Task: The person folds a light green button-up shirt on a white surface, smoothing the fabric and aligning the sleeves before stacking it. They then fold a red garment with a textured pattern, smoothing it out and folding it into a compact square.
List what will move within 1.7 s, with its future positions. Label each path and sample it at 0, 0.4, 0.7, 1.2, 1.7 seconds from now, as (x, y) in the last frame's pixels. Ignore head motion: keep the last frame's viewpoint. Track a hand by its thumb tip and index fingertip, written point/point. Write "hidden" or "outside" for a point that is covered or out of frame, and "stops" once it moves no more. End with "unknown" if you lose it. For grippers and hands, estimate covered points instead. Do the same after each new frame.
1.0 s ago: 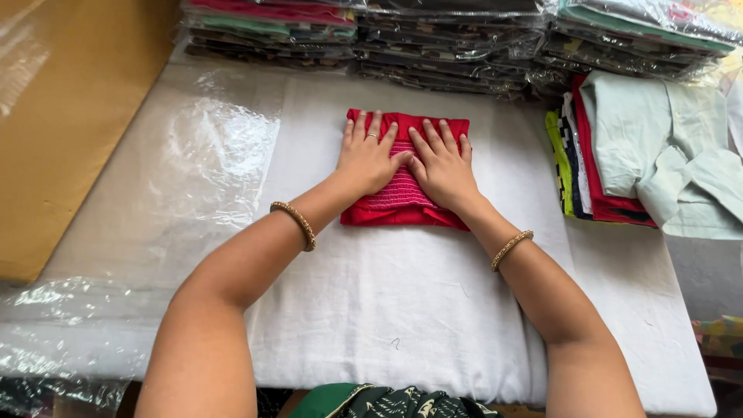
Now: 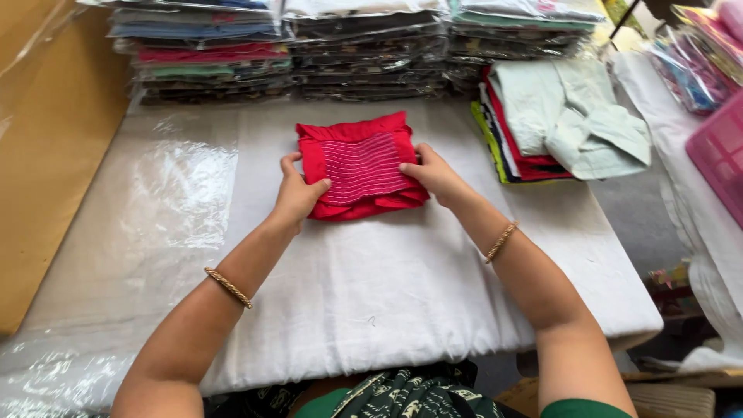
folded red garment with striped panel: (360, 166) (569, 58) (558, 101) (566, 92) (588, 85)
left hand: (331, 181)/(300, 155) (514, 87)/(519, 42) (532, 118)/(532, 90) (542, 117)/(537, 79) (467, 184)/(487, 139)
right hand: (401, 164)/(402, 154) (632, 71)/(644, 41) (616, 105)/(614, 91) (645, 80)/(641, 70) (545, 60)/(561, 34)

